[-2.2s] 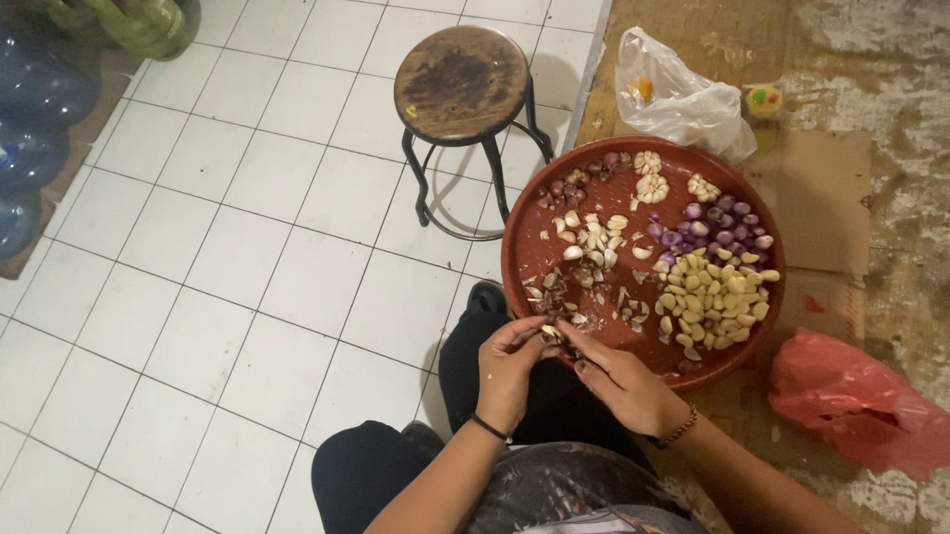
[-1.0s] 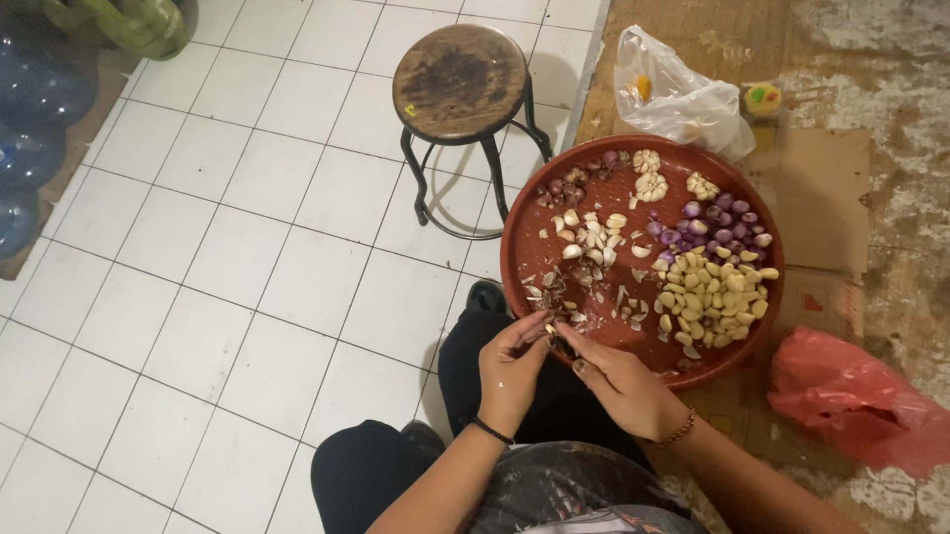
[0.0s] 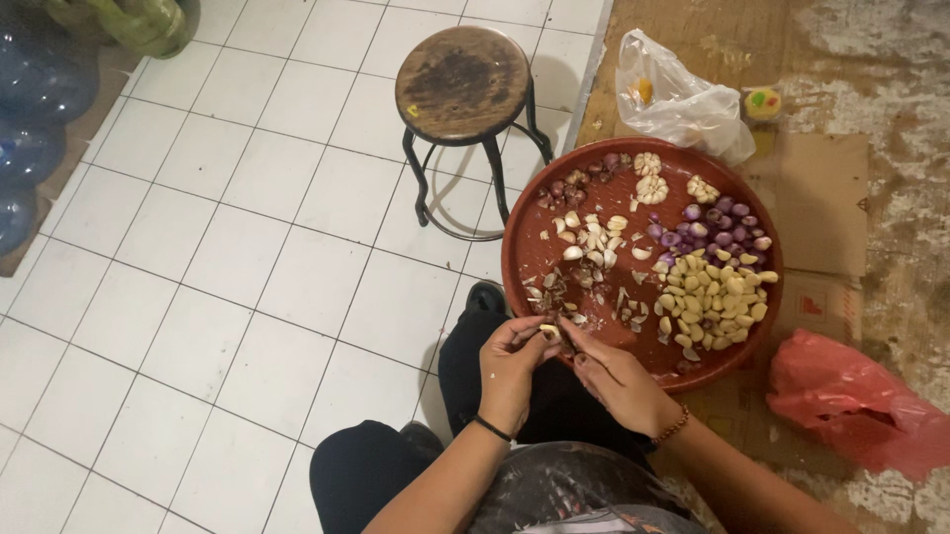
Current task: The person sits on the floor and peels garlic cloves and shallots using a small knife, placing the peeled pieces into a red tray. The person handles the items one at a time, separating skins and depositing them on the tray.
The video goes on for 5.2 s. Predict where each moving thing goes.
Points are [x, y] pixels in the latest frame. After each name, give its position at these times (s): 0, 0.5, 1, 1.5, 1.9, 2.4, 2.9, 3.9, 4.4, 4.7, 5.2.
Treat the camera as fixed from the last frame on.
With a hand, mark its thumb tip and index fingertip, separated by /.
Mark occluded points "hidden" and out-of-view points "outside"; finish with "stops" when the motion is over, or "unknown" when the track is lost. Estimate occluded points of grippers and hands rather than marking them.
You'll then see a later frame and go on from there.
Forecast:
small knife with blue and black handle: [570, 349] [570, 350] [571, 348] [577, 335] [566, 329] [563, 334] [637, 360] [541, 330] [549, 330] [555, 336] [596, 355]
right hand: [593, 375]/[574, 337] [579, 366]/[562, 319] [583, 362]/[564, 321] [588, 347]/[572, 307] [579, 350]/[562, 310] [575, 350]/[560, 308] [612, 308]/[599, 285] [549, 346]/[532, 303] [562, 350]/[547, 306] [565, 353]/[551, 305] [591, 331]/[574, 295]

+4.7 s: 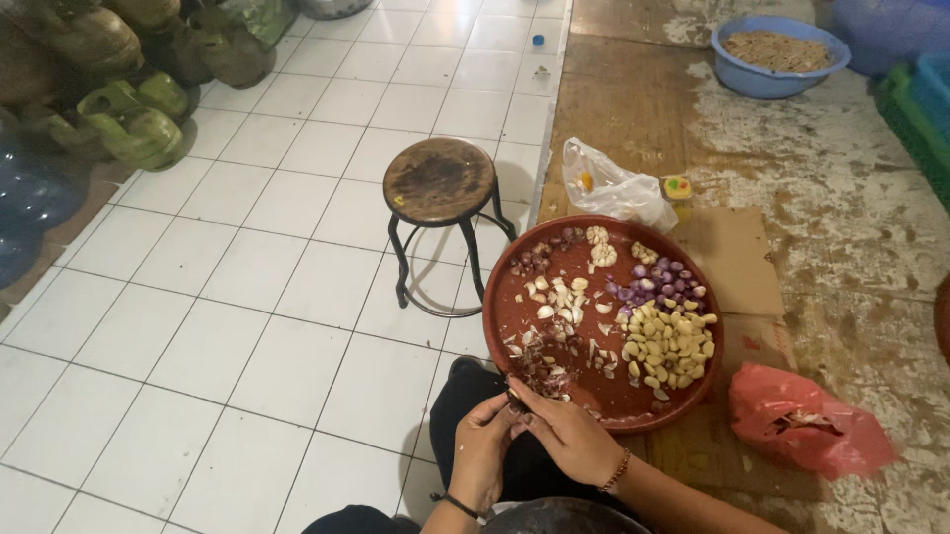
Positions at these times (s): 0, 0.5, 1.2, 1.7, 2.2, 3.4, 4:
small knife with blue and black handle: [518, 402] [556, 421] [531, 408] stops
left hand: [511, 403]/[520, 394] [510, 401]/[512, 384] [507, 403]/[516, 392] [508, 400]/[507, 376] [511, 403]/[510, 379] [515, 406]/[518, 396] [512, 403]/[514, 394]
right hand: [528, 418]/[512, 375] [549, 397]/[532, 368] [537, 410]/[519, 378] [541, 429]/[524, 380] [537, 427]/[520, 387] stops

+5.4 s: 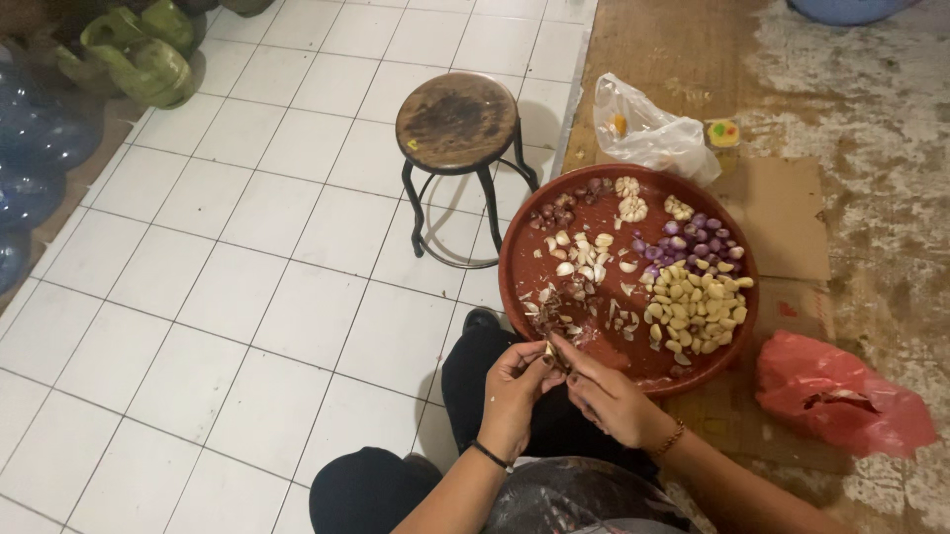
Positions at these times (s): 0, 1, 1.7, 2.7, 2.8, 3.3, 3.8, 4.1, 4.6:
small knife with blue and black handle: [563, 363] [600, 367] [562, 366] [562, 365] [563, 366] [570, 364] [594, 395] [598, 402] [573, 368]
right hand: [577, 378]/[556, 336] [592, 366]/[575, 328] [575, 380]/[555, 342] [572, 382]/[556, 341] [574, 383]/[557, 344] [587, 372]/[564, 346] [588, 368]/[567, 344] [588, 375]/[571, 340] [585, 375]/[562, 344]

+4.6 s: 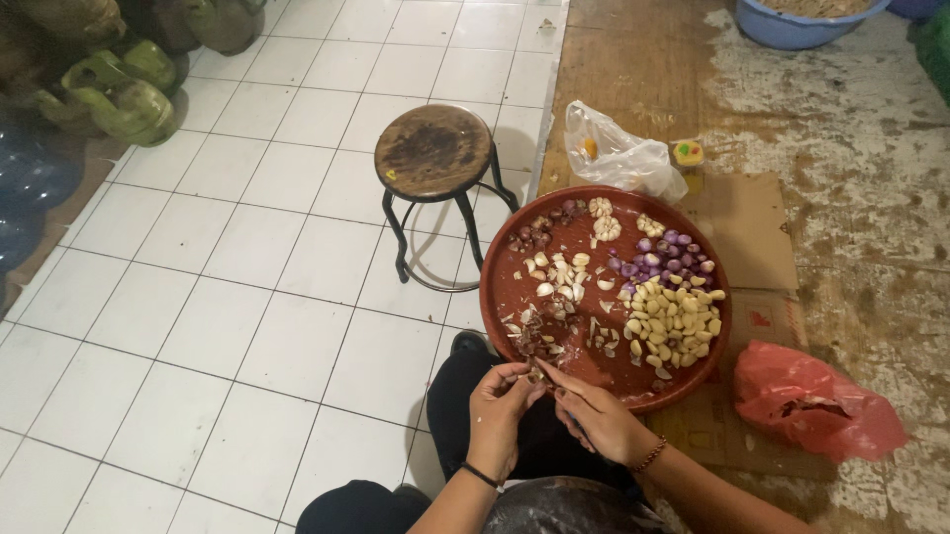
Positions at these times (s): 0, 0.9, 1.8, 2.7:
small knife with blue and black handle: [552, 384] [626, 417] [594, 364] [604, 377]
bunch of garlic skins: [601, 337] [601, 337] [596, 330] [583, 322]
right hand: [564, 391]/[541, 361] [586, 363]/[578, 331] [592, 350]/[589, 344] [582, 343]/[578, 337]

